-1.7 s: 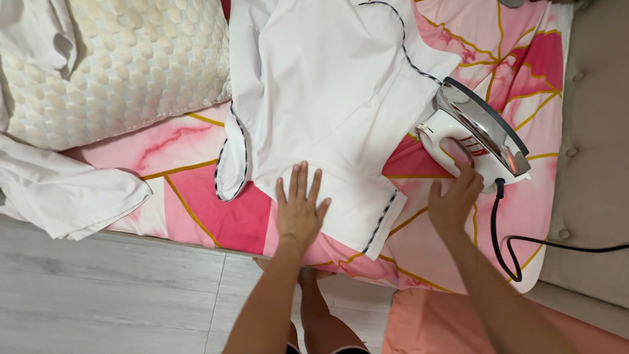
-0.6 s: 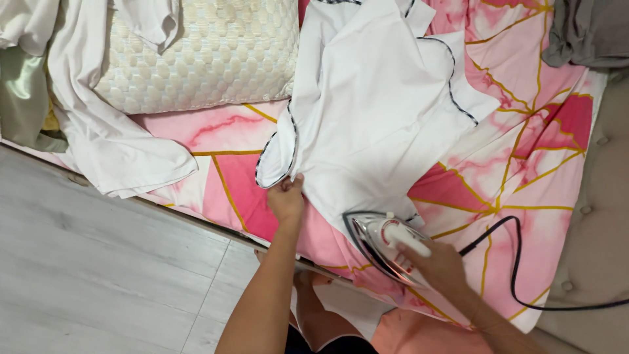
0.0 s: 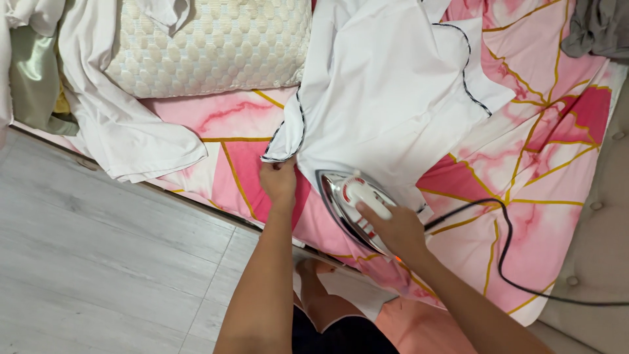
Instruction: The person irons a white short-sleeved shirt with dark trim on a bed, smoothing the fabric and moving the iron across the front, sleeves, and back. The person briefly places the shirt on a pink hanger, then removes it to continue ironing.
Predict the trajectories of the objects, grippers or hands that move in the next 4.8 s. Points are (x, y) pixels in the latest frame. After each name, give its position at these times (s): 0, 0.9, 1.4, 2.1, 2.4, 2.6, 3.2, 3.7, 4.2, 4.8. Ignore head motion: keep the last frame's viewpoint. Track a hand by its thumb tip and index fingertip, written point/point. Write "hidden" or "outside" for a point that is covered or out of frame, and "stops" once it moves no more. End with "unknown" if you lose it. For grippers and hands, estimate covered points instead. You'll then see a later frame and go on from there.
white steam iron: (359, 210) (388, 219) (428, 221) (521, 233) (574, 217) outside stops
white shirt with dark trim and checked bow: (385, 95) (378, 101) (377, 104) (377, 117) (388, 112) (372, 123) (396, 69) (466, 154) (431, 230) (460, 246)
left hand: (293, 155)/(287, 156) (308, 171)/(295, 171) (308, 175)/(295, 176) (304, 176)/(281, 172) (296, 173)/(270, 153) (282, 169)/(276, 163) (345, 109)/(337, 36) (393, 175)/(378, 119) (324, 107)/(325, 53) (368, 258)/(423, 259)
right hand: (358, 206)/(370, 223) (394, 230)/(401, 222) (429, 221)/(440, 237) (506, 215)/(513, 231) (496, 215)/(515, 202) (416, 234)/(431, 211) (437, 120)/(436, 110) outside outside/(603, 172) outside/(626, 261)

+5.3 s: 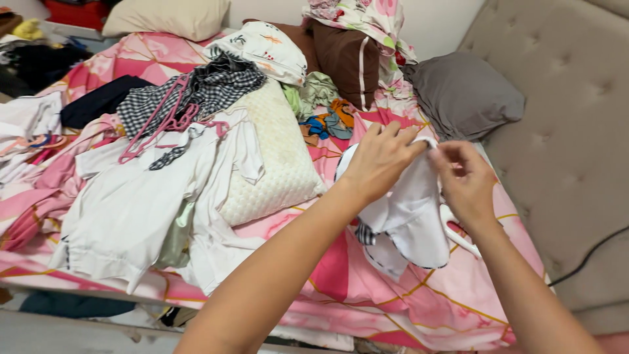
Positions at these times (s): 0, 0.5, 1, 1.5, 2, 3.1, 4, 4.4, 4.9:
white shirt with dark trim and checked bow: (405, 211) (307, 196) (179, 199) (178, 209) (159, 200) (145, 214) (150, 221) (163, 216) (157, 194)
pink plastic hanger: (157, 118) (157, 118) (157, 118) (157, 118) (181, 115) (113, 157) (91, 136) (103, 135) (82, 108)
left hand: (402, 156)/(417, 146) (173, 152)/(195, 131) outside (102, 156)/(106, 154) (115, 189)/(138, 169) (118, 180)/(130, 158) (87, 150)/(93, 153) (95, 147)/(103, 150) (79, 125)/(86, 131)
right hand: (429, 161)/(443, 153) (288, 149)/(284, 132) (136, 98)/(127, 79) (198, 151)/(199, 150) (202, 131)/(204, 136) (142, 174)/(148, 183) (203, 187)/(206, 194) (221, 138)/(230, 146) (171, 100)/(186, 108)

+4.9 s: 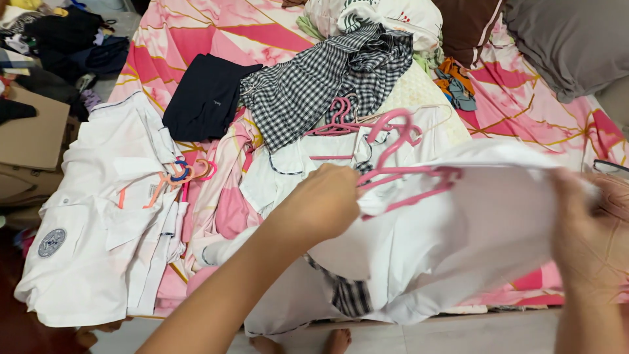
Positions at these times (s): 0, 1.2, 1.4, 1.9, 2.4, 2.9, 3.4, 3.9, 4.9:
white shirt with dark trim and checked bow: (403, 246) (354, 222) (353, 222) (351, 222) (347, 222) (349, 224) (348, 221) (351, 214) (344, 221)
pink plastic hanger: (393, 182) (313, 170) stops
left hand: (355, 194)/(348, 197) (312, 234)/(314, 226) (286, 246)/(281, 247) (336, 246)/(332, 251) (337, 248)/(337, 249) (341, 253)/(338, 248) (344, 247)/(341, 244) (342, 243)/(339, 239) (315, 229)/(314, 226)
right hand: (562, 173)/(558, 175) (360, 245)/(367, 240) (365, 240)/(365, 239) (348, 244)/(351, 243) (351, 247)/(345, 246) (349, 248)/(350, 239) (349, 244)/(352, 235) (350, 241)/(356, 230) (322, 163)/(324, 161)

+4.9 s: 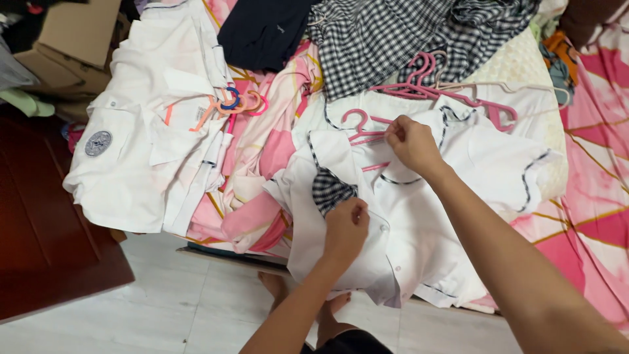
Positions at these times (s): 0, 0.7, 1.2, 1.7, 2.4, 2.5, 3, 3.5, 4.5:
white shirt with dark trim and checked bow: (398, 211) (383, 207) (385, 328) outside outside outside outside (105, 148) (154, 140)
white shirt with dark trim and checked bow: (344, 108) (344, 108) (344, 108) (344, 108) (344, 108) (344, 108) (344, 108) (344, 108) (394, 230)
pink plastic hanger: (369, 138) (383, 133) (474, 217) outside outside outside outside (211, 111) (211, 127)
left hand: (364, 211)/(364, 208) (320, 150)/(320, 135) (385, 220)/(387, 194) (277, 340)/(252, 236) outside outside outside (49, 90)/(46, 74) (304, 167)/(310, 163)
right hand: (388, 139)/(391, 137) (378, 144)/(392, 132) (445, 214)/(467, 202) (512, 310)/(511, 297) outside/(32, 334) outside outside (226, 111)/(222, 109) (393, 183)/(394, 176)

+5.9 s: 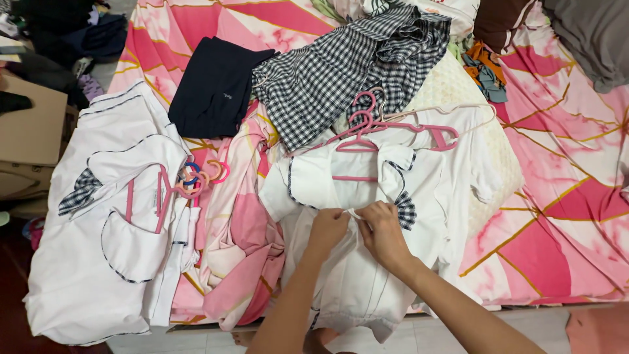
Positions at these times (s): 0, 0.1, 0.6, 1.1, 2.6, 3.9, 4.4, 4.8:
white shirt with dark trim and checked bow: (354, 241) (352, 245) (350, 247) (357, 238) (387, 263) outside outside outside
left hand: (347, 211)/(347, 220) (349, 209)/(344, 225) (350, 216)/(349, 215) (308, 215)/(308, 210) (464, 284)/(497, 239) outside (599, 125)/(604, 131) outside
right hand: (360, 221)/(357, 214) (360, 221)/(355, 213) (362, 224)/(356, 217) (361, 185)/(358, 174) (410, 208)/(412, 203) outside unknown

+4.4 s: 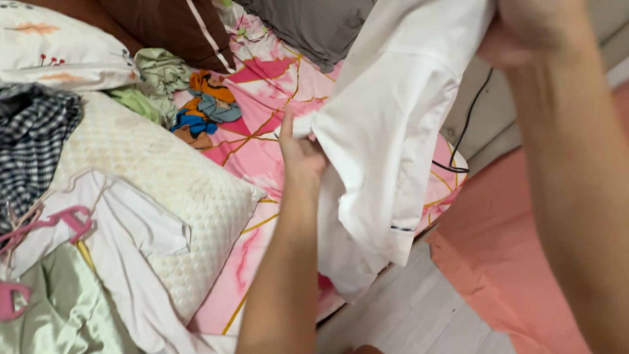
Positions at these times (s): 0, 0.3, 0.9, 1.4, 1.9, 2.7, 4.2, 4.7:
white shirt with dark trim and checked bow: (393, 138) (388, 98) (349, 123) (339, 129) (363, 109) (315, 121) (333, 118) outside
left hand: (301, 112)/(318, 111) outside (286, 127)/(287, 132) (313, 114)/(312, 129) (404, 63)/(407, 75) (248, 87)/(262, 84) (312, 32)/(306, 44) outside

